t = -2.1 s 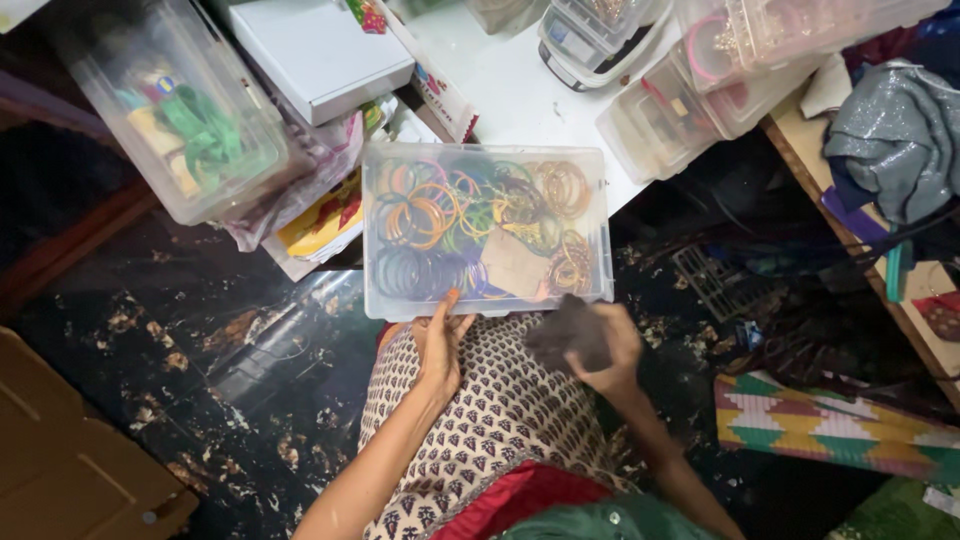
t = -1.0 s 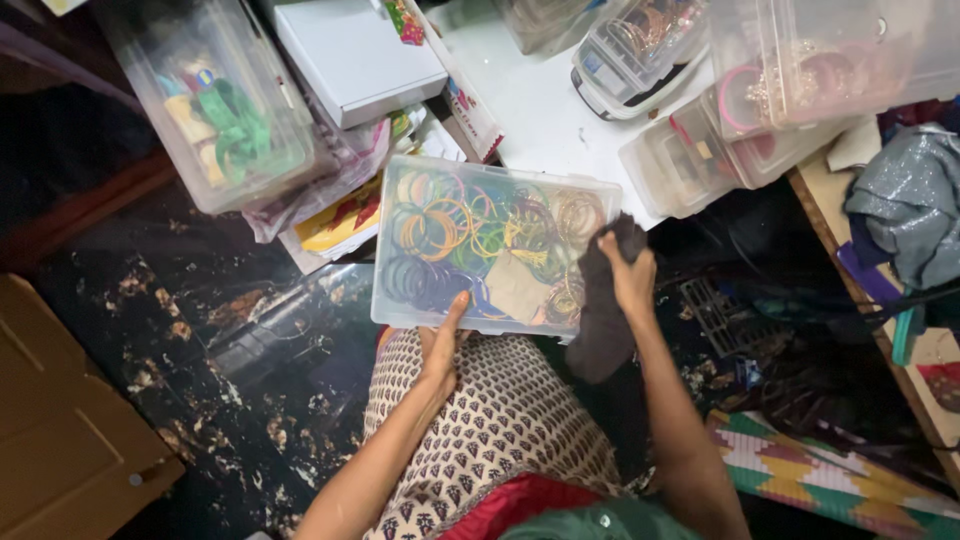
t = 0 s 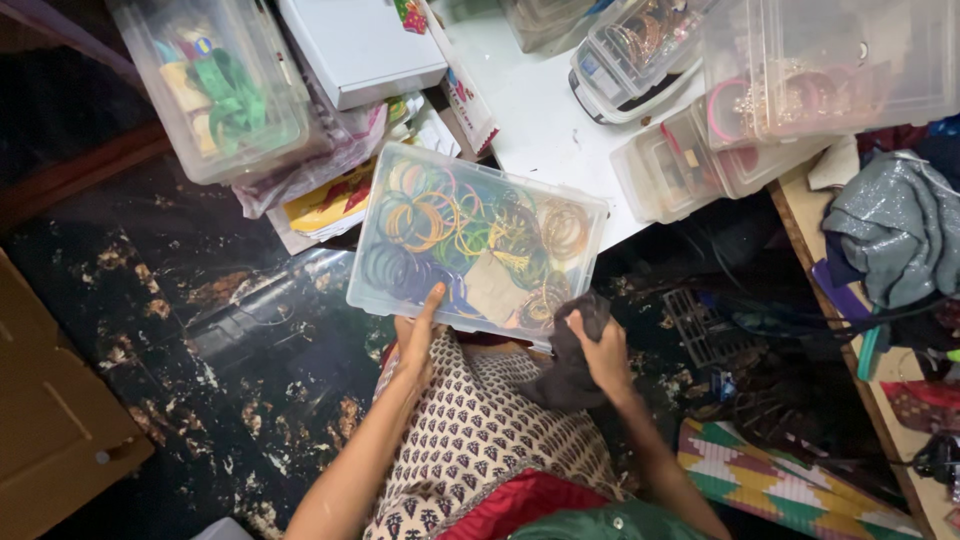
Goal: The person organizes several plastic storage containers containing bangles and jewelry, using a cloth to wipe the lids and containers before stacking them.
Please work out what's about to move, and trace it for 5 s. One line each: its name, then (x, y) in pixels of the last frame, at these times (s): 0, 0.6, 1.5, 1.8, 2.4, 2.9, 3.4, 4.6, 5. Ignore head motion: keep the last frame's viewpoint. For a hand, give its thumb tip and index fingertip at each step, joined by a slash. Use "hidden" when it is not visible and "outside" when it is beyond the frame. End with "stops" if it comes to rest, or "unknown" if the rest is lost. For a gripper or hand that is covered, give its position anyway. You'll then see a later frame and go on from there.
flat clear box of colorful bangles: (480, 246) (481, 253) (483, 263) (486, 268) (497, 265) (498, 268) (493, 259) stops
dark brown wiping cloth: (573, 355) (490, 243) (450, 192) (468, 203) (394, 278) (425, 231) (449, 211) (495, 235) (453, 288)
left hand: (441, 290)/(426, 289) (443, 301)/(427, 294) (446, 297)/(443, 295) (447, 302)/(443, 298) (450, 314)/(448, 311) (455, 303)/(449, 305) (450, 300)/(450, 306) (448, 295)/(448, 297) (404, 291)/(441, 296)
right hand: (575, 310)/(581, 308) (469, 296)/(514, 241) (401, 180)/(429, 149) (433, 192)/(453, 158) (353, 324)/(345, 289) (385, 260)/(388, 219) (415, 253)/(404, 202) (465, 237)/(464, 200) (425, 308)/(407, 280)

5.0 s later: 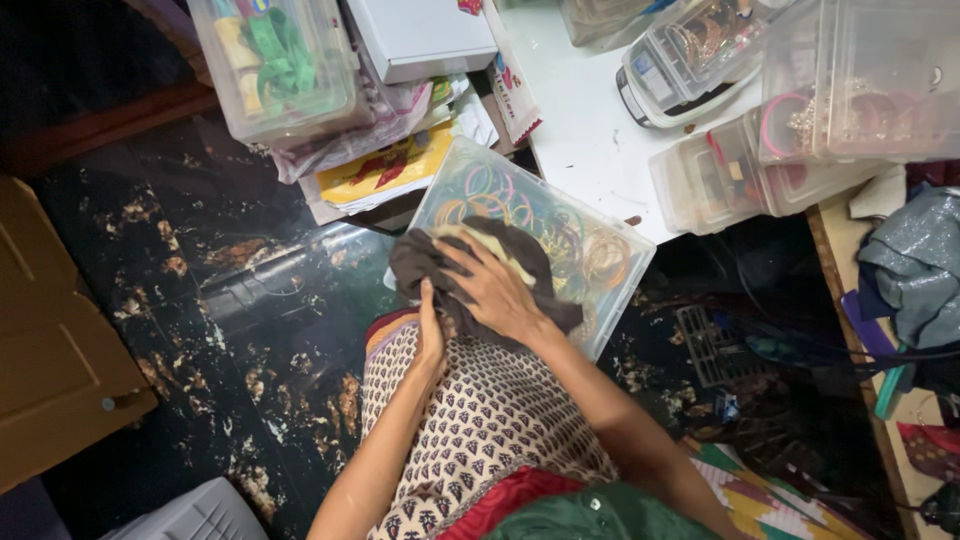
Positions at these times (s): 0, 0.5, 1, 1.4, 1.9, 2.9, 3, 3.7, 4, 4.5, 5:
dark brown wiping cloth: (480, 280) (542, 265) (484, 238) (496, 283) (563, 230) (579, 237) (578, 238) (572, 297) (617, 252) (495, 266) (581, 250)
left hand: (427, 277)/(462, 287) (471, 281)/(466, 282) (417, 273)/(440, 268) (411, 273)/(422, 257) (419, 273)/(449, 275) (429, 263)/(458, 268) (428, 264)/(456, 268) (422, 257)/(463, 275) (427, 263)/(452, 272) (421, 268)/(440, 263) (427, 257)/(470, 276)
right hand: (449, 298)/(435, 267) (521, 277)/(498, 245) (447, 263)/(431, 219) (464, 313)/(450, 273) (525, 246)/(523, 203) (537, 244)/(547, 203) (536, 241)/(548, 201) (539, 317)/(537, 274) (581, 247)/(598, 211) (461, 282)/(462, 234) (539, 259)/(546, 217)

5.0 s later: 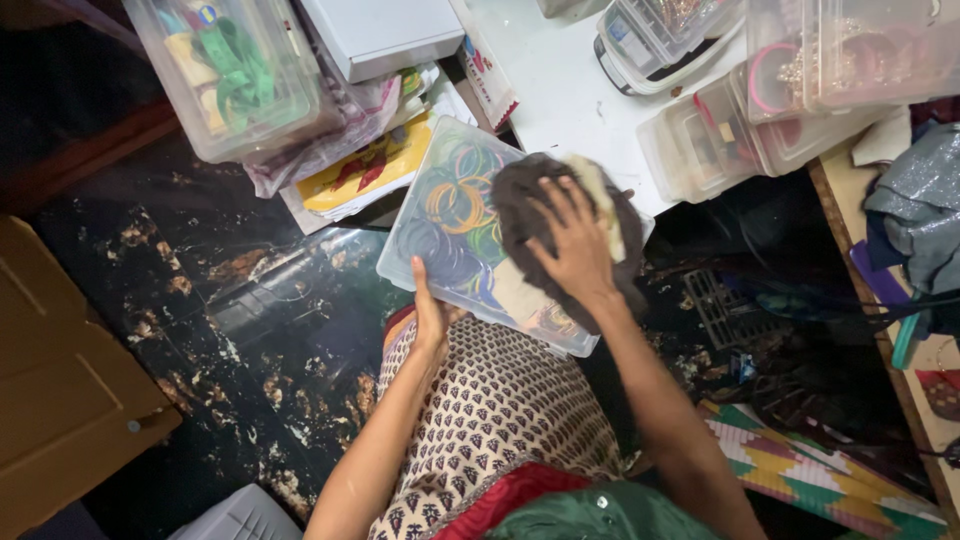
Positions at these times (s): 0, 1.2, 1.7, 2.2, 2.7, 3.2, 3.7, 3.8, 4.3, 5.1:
dark brown wiping cloth: (569, 233) (557, 215) (484, 277) (552, 260) (476, 198) (448, 217) (521, 197) (534, 202) (538, 250) (526, 231)
left hand: (415, 258)/(462, 271) (412, 259)/(447, 264) (415, 267)/(438, 254) (417, 261)/(438, 264) (417, 261)/(453, 269) (393, 265)/(432, 261) (413, 258)/(445, 266) (412, 261)/(444, 268) (417, 258)/(436, 260) (418, 258)/(444, 264)
right hand: (527, 247)/(529, 203) (513, 193)/(544, 158) (450, 306)/(440, 256) (521, 287)/(508, 247) (437, 213)/(434, 168) (416, 254)/(392, 210) (477, 173)/(504, 134) (493, 178)/(521, 140) (500, 262)/(517, 218) (479, 240)/(484, 200)

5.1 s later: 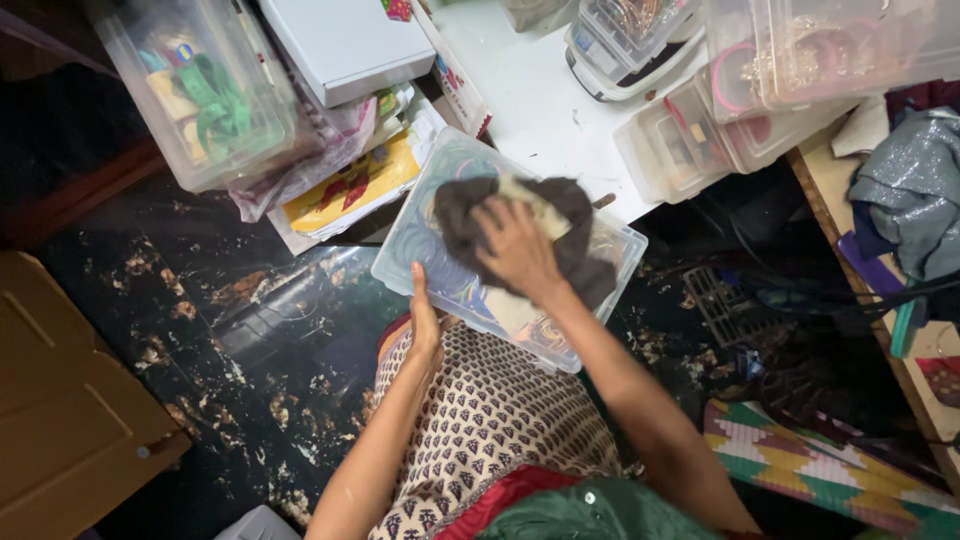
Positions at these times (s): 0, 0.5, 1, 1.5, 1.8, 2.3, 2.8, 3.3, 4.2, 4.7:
flat clear box of colorful bangles: (509, 249) (507, 233) (506, 228) (535, 283) (569, 268) (553, 207) (550, 196) stops
dark brown wiping cloth: (521, 237) (528, 280) (576, 239) (623, 292) (650, 293) (631, 225) (590, 203) (548, 169) (647, 259) (708, 272)
left hand: (416, 269)/(443, 274) (411, 245)/(444, 261) (411, 225)/(446, 250) (449, 272)/(465, 288) (478, 239)/(496, 255) (464, 176)/(486, 201) (460, 168)/(477, 190) (455, 173)/(483, 197) (461, 162)/(486, 192) (455, 170)/(481, 188)
right hand: (475, 248)/(477, 208) (483, 288)/(494, 253) (531, 229)/(547, 200) (609, 250)/(637, 239) (643, 250)/(668, 253) (612, 179)/(640, 176) (541, 191)/(566, 157) (506, 164)/(520, 124) (653, 242)/(655, 246) (793, 215)/(795, 211)

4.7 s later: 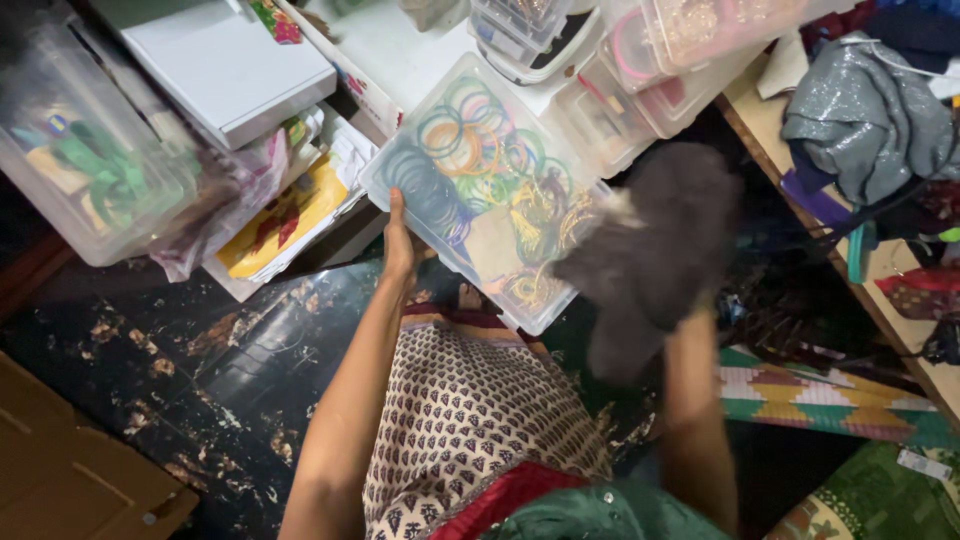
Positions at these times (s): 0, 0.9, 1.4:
flat clear box of colorful bangles: (495, 193) (514, 194) (521, 176)
dark brown wiping cloth: (657, 252) (468, 204) (528, 236)
left hand: (393, 193)/(427, 203) (418, 220)/(451, 205) (445, 212)/(465, 209)
right hand: (726, 184)/(731, 176) (446, 184)/(454, 150) (515, 240)/(524, 215)

